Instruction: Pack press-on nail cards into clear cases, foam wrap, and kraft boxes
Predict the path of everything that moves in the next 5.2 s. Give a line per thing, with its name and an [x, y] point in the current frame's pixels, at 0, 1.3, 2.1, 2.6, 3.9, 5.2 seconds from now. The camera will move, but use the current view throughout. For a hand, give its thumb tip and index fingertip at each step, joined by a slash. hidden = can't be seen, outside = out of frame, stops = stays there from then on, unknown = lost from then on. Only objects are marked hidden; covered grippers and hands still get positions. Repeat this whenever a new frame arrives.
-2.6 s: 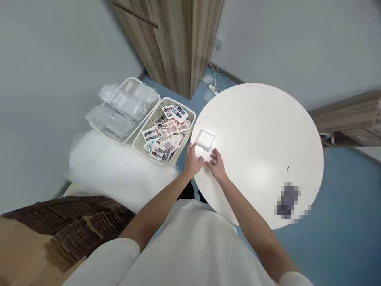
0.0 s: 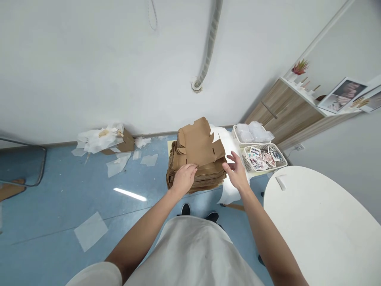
kraft mailer box: [198, 145] [216, 146] [332, 236] [322, 249] [322, 242] [311, 236]
left hand: [196, 170]/[199, 168] [197, 167]/[188, 155] [287, 207]/[288, 199] [290, 222]/[292, 216] [289, 236]/[301, 233] [272, 214]/[279, 201]
right hand: [225, 164]/[232, 152] [253, 162]/[253, 157] [347, 283]/[335, 276] outside/[319, 278] [336, 262]/[327, 258] [289, 252]/[313, 245]

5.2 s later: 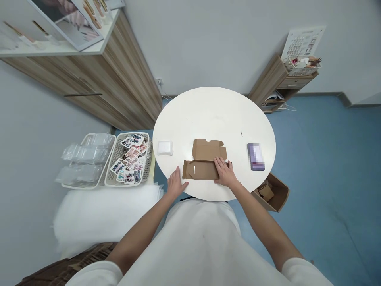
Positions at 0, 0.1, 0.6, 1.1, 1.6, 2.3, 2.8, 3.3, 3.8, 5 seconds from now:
kraft mailer box: [207, 161] [206, 162] [206, 163] [204, 163] [204, 164] [205, 164] [207, 163] [208, 163] [214, 163] [218, 149]
left hand: [187, 182]/[179, 167] [186, 180]/[182, 168] [189, 172]/[187, 167] [191, 172]/[191, 170] [188, 174]/[189, 172] [200, 187]/[196, 161] [201, 187]/[198, 162] [203, 189]/[199, 163] [208, 186]/[201, 166] [211, 171]/[203, 161]
right hand: [215, 181]/[214, 159] [215, 181]/[214, 160] [214, 183]/[212, 161] [212, 185]/[210, 163] [211, 189]/[209, 165] [214, 186]/[217, 163] [228, 171]/[229, 165] [222, 174]/[223, 174] [225, 175]/[227, 174] [233, 166]/[231, 161]

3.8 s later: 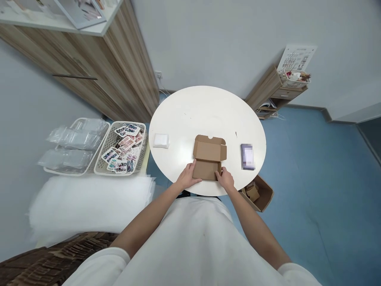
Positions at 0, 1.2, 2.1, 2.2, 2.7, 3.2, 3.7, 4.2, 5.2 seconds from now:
small foam-wrapped case: [161, 141] [161, 141] [160, 140] [160, 139] [171, 144] [213, 151] [214, 154] [214, 153] [216, 149]
kraft mailer box: [208, 160] [213, 146] stops
left hand: [201, 181]/[196, 161] [204, 166]/[198, 157] [159, 144]/[154, 138] [158, 144]/[155, 137] [168, 150]/[165, 142] [210, 158]/[207, 148] [212, 165]/[210, 160] [209, 165]/[210, 158] [195, 127]/[200, 134]
right hand: [218, 172]/[219, 171] [225, 164]/[224, 159] [167, 142]/[170, 142] [166, 141]/[169, 141] [178, 149]/[179, 144] [219, 159]/[217, 153] [217, 163]/[214, 157] [215, 164]/[213, 158] [236, 128]/[223, 135]

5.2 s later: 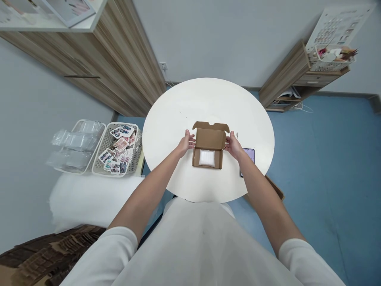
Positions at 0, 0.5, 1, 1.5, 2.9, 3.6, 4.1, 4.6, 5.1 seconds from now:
kraft mailer box: [208, 149] [207, 153] [207, 160] stops
left hand: [186, 130]/[195, 136] [181, 137]/[196, 140] [196, 163]/[196, 157] [196, 170]/[194, 158] [195, 162]/[193, 152] [196, 163]/[195, 153] [191, 158]/[191, 153] [192, 163]/[192, 157] [192, 163]/[191, 156]
right hand: [234, 131]/[219, 138] [235, 143]/[220, 144] [219, 167]/[219, 161] [219, 173]/[220, 162] [226, 161]/[221, 159] [226, 160]/[222, 156] [225, 162]/[223, 159] [223, 166]/[222, 160] [222, 165]/[221, 157]

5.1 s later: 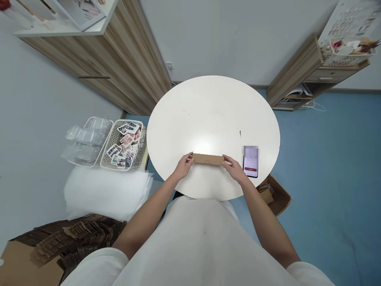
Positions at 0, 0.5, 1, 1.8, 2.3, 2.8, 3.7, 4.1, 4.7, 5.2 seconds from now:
kraft mailer box: [208, 160] [205, 168] [204, 172] [232, 187] [302, 223] [302, 210] hidden hidden hidden hidden
left hand: [193, 159]/[193, 153] [191, 178]/[191, 168] [194, 178]/[189, 166] [224, 192]/[221, 174] [300, 227]/[296, 207] [280, 215]/[272, 202] [162, 188]/[161, 181] [143, 191]/[142, 184] [112, 166]/[111, 162] [119, 165]/[119, 160]
right hand: [223, 163]/[223, 155] [218, 181]/[219, 169] [216, 184]/[223, 174] [243, 202]/[250, 192] [310, 239]/[316, 238] [302, 230]/[306, 226] [177, 181]/[177, 178] [164, 172]/[164, 171] [123, 161]/[124, 158] [126, 162]/[125, 159]

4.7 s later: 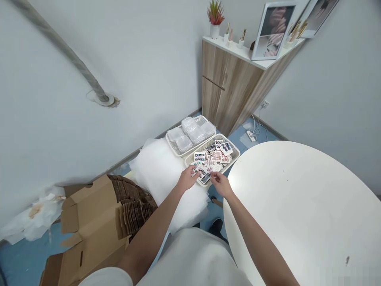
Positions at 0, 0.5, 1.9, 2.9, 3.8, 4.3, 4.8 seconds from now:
press-on nail card with dark nails: [204, 172] [202, 173] [264, 215] [256, 220] [245, 207] [242, 198] [241, 192]
left hand: [199, 173]/[197, 166] [199, 172]/[198, 165] [259, 218]/[256, 215] [250, 219]/[246, 216] [238, 208]/[241, 201] [233, 206]/[236, 197] [232, 204]/[237, 194]
right hand: [212, 178]/[210, 174] [206, 175]/[205, 170] [267, 229]/[269, 220] [266, 235]/[262, 230] [250, 218]/[252, 213] [240, 212]/[243, 201] [233, 205]/[237, 197]

